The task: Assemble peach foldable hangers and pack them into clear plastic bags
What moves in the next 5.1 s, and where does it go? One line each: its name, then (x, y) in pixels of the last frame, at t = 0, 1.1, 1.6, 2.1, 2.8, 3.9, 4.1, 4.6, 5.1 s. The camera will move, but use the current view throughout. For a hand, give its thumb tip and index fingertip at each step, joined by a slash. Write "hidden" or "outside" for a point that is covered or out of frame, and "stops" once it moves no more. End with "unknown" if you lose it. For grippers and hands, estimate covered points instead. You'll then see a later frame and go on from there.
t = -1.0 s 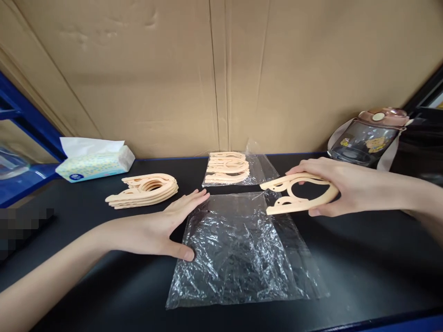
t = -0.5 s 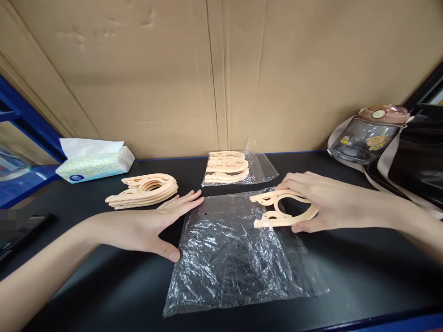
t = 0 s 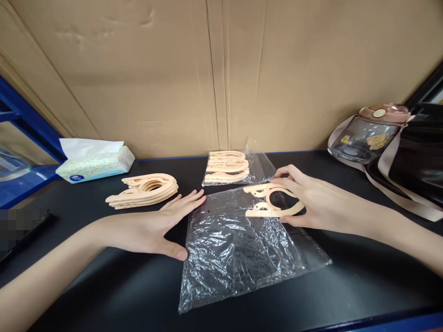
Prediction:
peach foldable hanger: (274, 200) (253, 210) (237, 208) (232, 209) (226, 211) (219, 212) stops
right hand: (282, 215)/(271, 189) (270, 222)/(274, 204) (262, 214)/(271, 206) (261, 213)/(268, 208) (261, 214)/(271, 210) (276, 217)/(267, 212) (277, 216)/(267, 212) (281, 204)/(275, 202) (280, 202)/(274, 204)

